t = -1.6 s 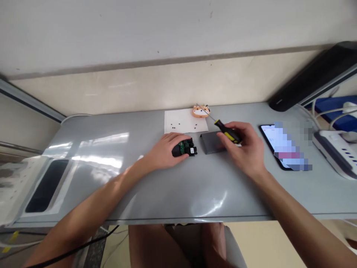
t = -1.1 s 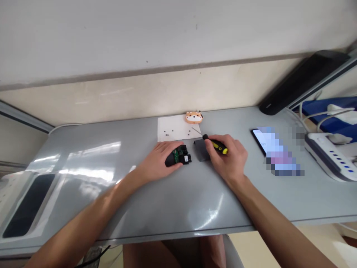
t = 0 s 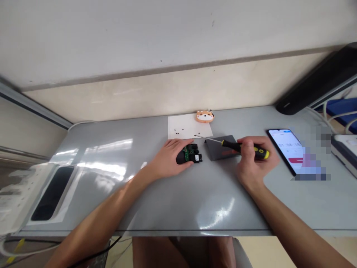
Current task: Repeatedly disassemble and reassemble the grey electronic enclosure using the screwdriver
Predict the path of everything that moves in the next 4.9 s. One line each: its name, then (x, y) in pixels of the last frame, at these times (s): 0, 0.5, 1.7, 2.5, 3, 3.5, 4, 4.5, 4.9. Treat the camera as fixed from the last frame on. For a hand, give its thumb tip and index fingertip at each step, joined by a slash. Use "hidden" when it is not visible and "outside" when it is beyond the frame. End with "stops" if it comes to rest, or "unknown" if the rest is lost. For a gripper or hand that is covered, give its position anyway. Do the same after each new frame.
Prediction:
black and yellow screwdriver: (237, 147) (226, 154) (229, 135) (220, 141) (218, 141) (218, 140) (222, 139) (222, 140) (220, 142)
left hand: (191, 162)/(194, 142) (185, 148)/(186, 149) (188, 150)/(189, 151) (191, 159)/(191, 145) (191, 159)/(191, 147) (191, 160)/(192, 147) (188, 157)/(190, 152) (187, 154)/(188, 155) (192, 161)/(192, 147)
right hand: (246, 137)/(236, 146) (231, 145)/(227, 153) (226, 126)/(235, 123) (215, 137)/(221, 133) (212, 136)/(217, 134) (216, 132)/(220, 132) (228, 129)/(227, 131) (228, 130)/(226, 132) (219, 136)/(223, 135)

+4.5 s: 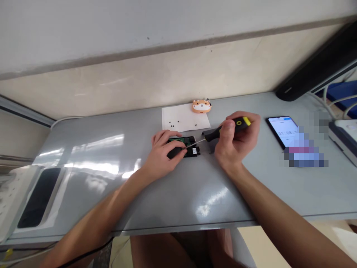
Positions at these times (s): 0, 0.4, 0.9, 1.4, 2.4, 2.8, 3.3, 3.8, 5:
black and yellow screwdriver: (221, 132) (219, 134) (216, 133) (215, 133) (213, 135) (214, 137) (220, 136) (222, 135) (217, 134)
left hand: (183, 148)/(184, 149) (188, 155)/(188, 140) (187, 154)/(188, 141) (187, 154)/(188, 142) (188, 154)/(187, 143) (188, 154)/(187, 143) (187, 152)/(187, 143) (184, 148)/(184, 149) (188, 153)/(186, 139)
right hand: (228, 121)/(225, 122) (218, 127)/(222, 127) (211, 125)/(217, 125) (209, 126)/(215, 125) (207, 129)/(214, 128) (206, 130)/(212, 129) (220, 127)/(222, 127) (230, 124)/(229, 127) (214, 126)/(219, 126)

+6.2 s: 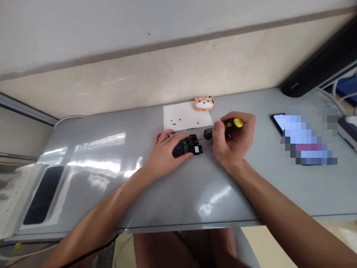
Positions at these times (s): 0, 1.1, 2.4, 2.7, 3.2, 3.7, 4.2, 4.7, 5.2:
black and yellow screwdriver: (219, 130) (218, 131) (217, 133) (216, 134) (209, 129) (199, 122) (211, 116) (208, 114) (212, 116)
left hand: (190, 152)/(189, 138) (190, 152)/(188, 139) (191, 152)/(189, 143) stops
right hand: (217, 122)/(221, 122) (213, 123)/(220, 124) (211, 125)/(217, 125) (209, 128)/(215, 126) (195, 122)/(204, 122) (188, 116)/(182, 119) (218, 91)/(203, 108) (219, 91)/(197, 111) (222, 88)/(199, 103)

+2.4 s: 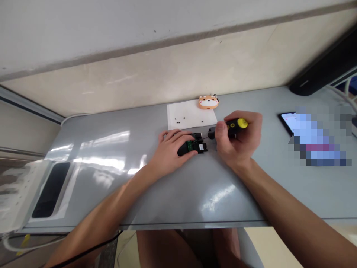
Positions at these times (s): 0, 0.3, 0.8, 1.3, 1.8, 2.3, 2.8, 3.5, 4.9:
black and yellow screwdriver: (224, 130) (222, 131) (215, 126) (205, 118) (218, 112) (215, 110) (219, 112) (214, 116) (220, 111)
right hand: (218, 122)/(224, 122) (215, 125)/(222, 123) (200, 118)/(210, 119) (195, 110)/(187, 115) (227, 85)/(209, 105) (227, 86)/(203, 107) (231, 82)/(205, 99) (232, 87)/(214, 109) (244, 72)/(201, 103)

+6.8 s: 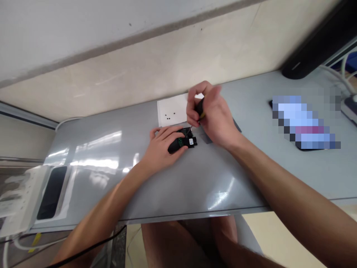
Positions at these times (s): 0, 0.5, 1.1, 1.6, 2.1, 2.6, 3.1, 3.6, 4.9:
right hand: (209, 74)/(191, 102) (203, 75)/(187, 99) (199, 81)/(193, 104) (212, 71)/(187, 102) (207, 76)/(186, 100) (203, 83)/(193, 101) (200, 88)/(198, 108) (191, 91)/(198, 101) (198, 88)/(199, 103)

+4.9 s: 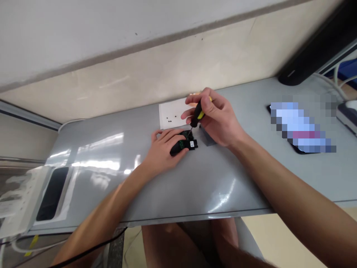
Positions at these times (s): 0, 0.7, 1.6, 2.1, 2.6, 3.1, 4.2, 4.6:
black and yellow screwdriver: (197, 115) (206, 116) (199, 117) (201, 116) (203, 116) (204, 112) (215, 95) (213, 95)
left hand: (185, 146)/(185, 141) (186, 147)/(186, 141) (186, 147)/(186, 142) (186, 147)/(186, 142) (187, 146)/(187, 140) (187, 146)/(186, 140) (184, 147)/(187, 140) (176, 142)/(181, 133)
right hand: (200, 93)/(200, 106) (203, 91)/(206, 107) (202, 94)/(202, 108) (203, 90)/(202, 109) (199, 92)/(203, 108) (201, 85)/(207, 105) (213, 80)/(218, 90) (209, 86)/(215, 91)

